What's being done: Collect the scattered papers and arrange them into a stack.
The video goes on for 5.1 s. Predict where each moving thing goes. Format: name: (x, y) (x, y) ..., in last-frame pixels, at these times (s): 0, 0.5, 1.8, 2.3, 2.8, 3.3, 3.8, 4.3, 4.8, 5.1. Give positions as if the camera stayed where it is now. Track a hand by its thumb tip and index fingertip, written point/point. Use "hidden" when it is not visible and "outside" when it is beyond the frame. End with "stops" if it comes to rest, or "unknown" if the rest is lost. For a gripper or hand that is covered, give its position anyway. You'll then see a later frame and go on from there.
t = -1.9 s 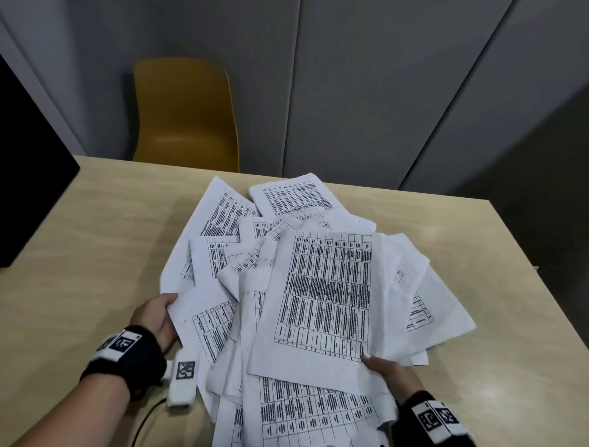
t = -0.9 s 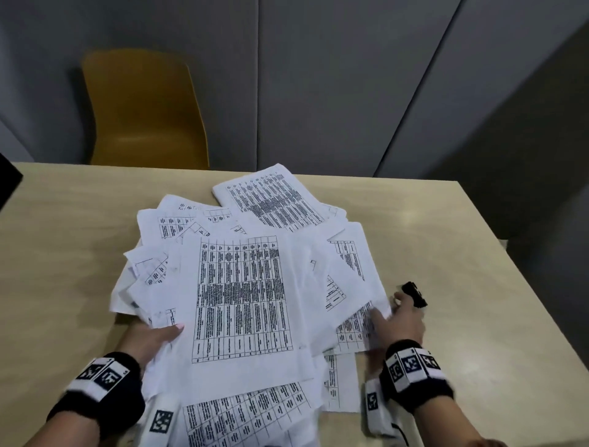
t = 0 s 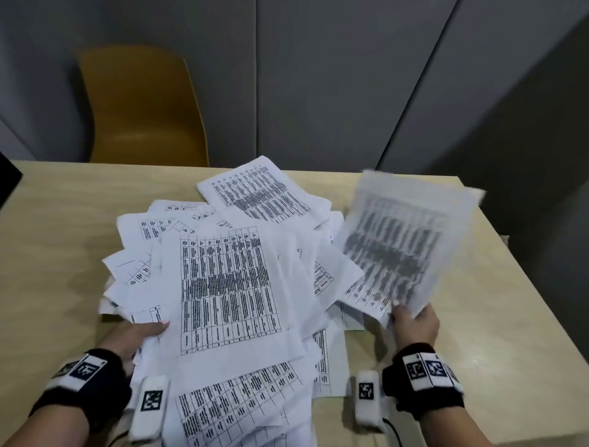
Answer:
pile of printed papers: (230, 309) (212, 313) (222, 287) (220, 285) (221, 295) (227, 301) (226, 304) (229, 307) (231, 298) (238, 305)
single printed sheet: (403, 247) (279, 266) hidden hidden hidden hidden hidden hidden hidden hidden
right hand: (398, 304)/(404, 299) (316, 304)/(315, 290) (354, 248)/(361, 256) (350, 260)/(350, 264) (342, 238)/(347, 251) (341, 239)/(344, 249) (345, 310)/(346, 312) (351, 321)/(350, 325) (333, 301)/(325, 288) (317, 302)/(316, 295)

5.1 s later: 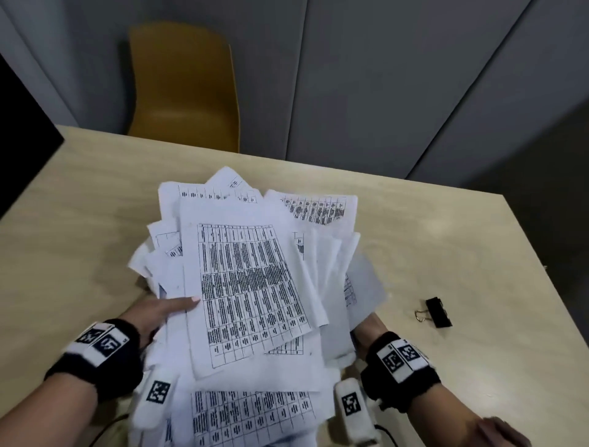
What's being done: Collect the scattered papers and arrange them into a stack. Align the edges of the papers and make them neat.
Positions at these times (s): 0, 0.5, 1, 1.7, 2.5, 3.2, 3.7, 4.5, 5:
pile of printed papers: (253, 300) (256, 305) (260, 306) (256, 312) (247, 309) (250, 314) (255, 315) (283, 187) (276, 196)
left hand: (201, 304)/(200, 290) (202, 318)/(207, 304) (202, 324)/(211, 312) (201, 325)/(208, 311) (196, 323)/(198, 315) (202, 329)/(203, 313) (215, 327)/(198, 308) (217, 237)/(209, 220) (218, 244)/(207, 238)
right hand: (334, 308)/(335, 302) (346, 306)/(326, 317) (359, 291)/(357, 307) (366, 285)/(368, 287) (357, 305)/(360, 295) (346, 303)/(355, 315) (314, 345)/(328, 318) (349, 267)/(353, 241) (346, 254)/(359, 226)

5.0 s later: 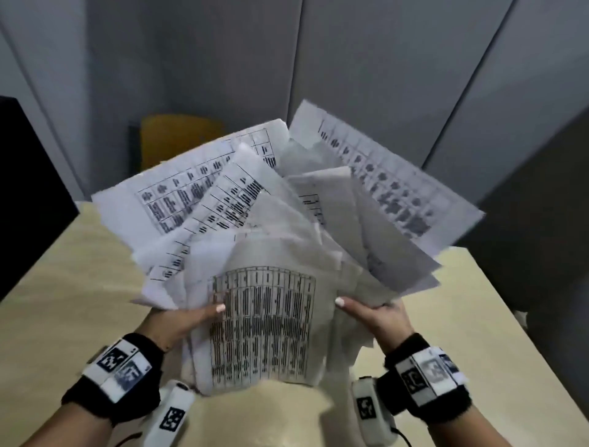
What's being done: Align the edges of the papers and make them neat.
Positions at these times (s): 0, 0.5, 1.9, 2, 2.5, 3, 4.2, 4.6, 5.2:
pile of printed papers: (276, 258) (273, 255) (266, 271) (261, 275) (246, 271) (246, 271) (244, 277) (247, 277) (239, 287)
left hand: (227, 301)/(218, 296) (219, 304)/(213, 279) (220, 298)/(205, 282) (216, 317)/(205, 285) (201, 301)/(195, 291) (202, 301)/(195, 289) (216, 307)/(199, 301) (199, 314)/(199, 292) (197, 332)/(205, 296)
right hand: (335, 302)/(344, 280) (339, 302)/(347, 286) (332, 315)/(339, 295) (329, 323)/(336, 300) (329, 324)/(347, 286) (359, 289)/(369, 296) (376, 244)/(387, 252) (400, 272)/(367, 245) (258, 273)/(256, 275)

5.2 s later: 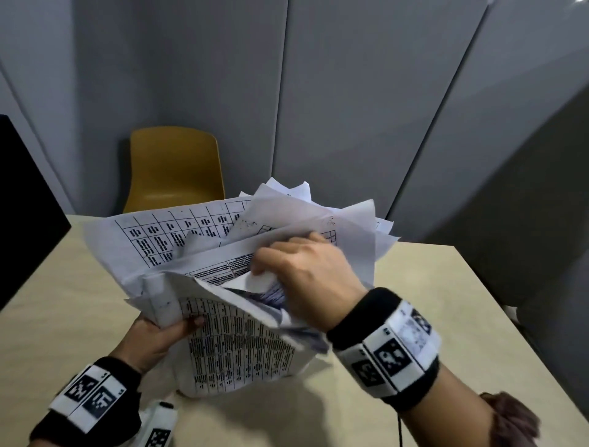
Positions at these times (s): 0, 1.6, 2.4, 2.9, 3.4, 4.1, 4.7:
pile of printed papers: (239, 290) (236, 287) (253, 286) (256, 259) (260, 263) (269, 321) (256, 298)
left hand: (200, 336)/(205, 302) (218, 316)/(208, 302) (195, 297)/(184, 293) (205, 290)/(197, 299) (219, 306)/(204, 287) (219, 333)/(214, 303) (207, 315)/(203, 296)
right hand: (257, 275)/(255, 278) (260, 266)/(263, 255) (340, 322)/(335, 273) (332, 297)/(342, 270) (331, 315)/(343, 294) (314, 333)/(325, 308) (328, 337)/(323, 314)

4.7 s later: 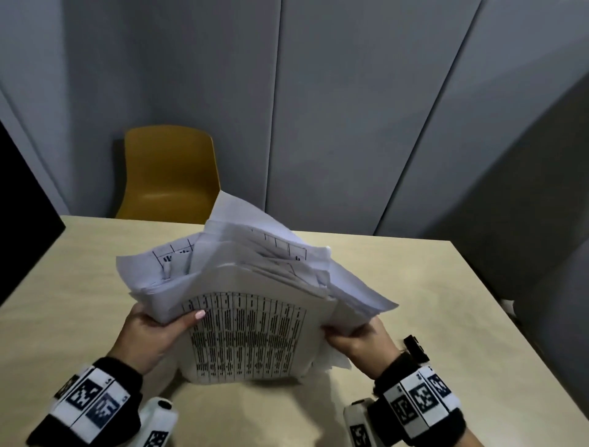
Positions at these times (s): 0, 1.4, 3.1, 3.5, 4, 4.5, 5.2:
pile of printed papers: (250, 295) (250, 295) (228, 296) (229, 301) (238, 315) (234, 282) (260, 265)
left hand: (202, 313)/(197, 294) (194, 304)/(191, 289) (171, 301)/(160, 298) (171, 324)/(171, 321) (189, 322)/(184, 299) (154, 273)/(186, 279) (216, 309)/(211, 280)
right hand: (324, 333)/(318, 310) (346, 294)/(348, 296) (347, 320)/(332, 295) (352, 277)/(348, 282) (339, 218)/(320, 213) (348, 299)/(347, 235) (308, 320)/(321, 284)

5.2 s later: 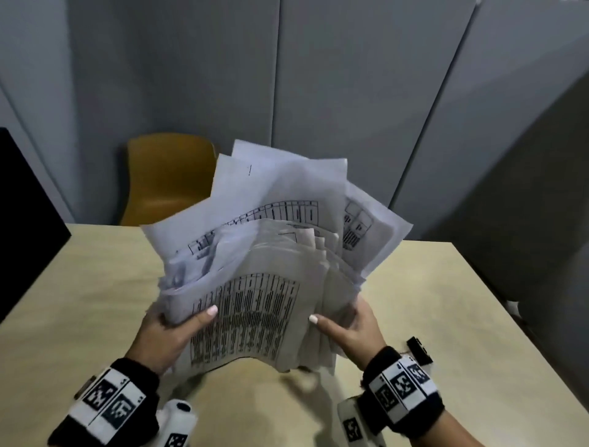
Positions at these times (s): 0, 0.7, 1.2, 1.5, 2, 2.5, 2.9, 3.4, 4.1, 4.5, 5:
pile of printed papers: (262, 267) (256, 311) (262, 288) (268, 258) (262, 270) (253, 297) (259, 300) (259, 298) (256, 308) (252, 302) (248, 313)
right hand: (309, 321)/(322, 286) (324, 339)/(312, 286) (315, 323)/(318, 298) (317, 296)/(316, 283) (316, 307)/(314, 285) (304, 328)/(308, 299) (307, 332)/(318, 300) (295, 341)/(321, 283) (303, 323)/(325, 293) (315, 308)/(369, 258) (309, 307)/(329, 265)

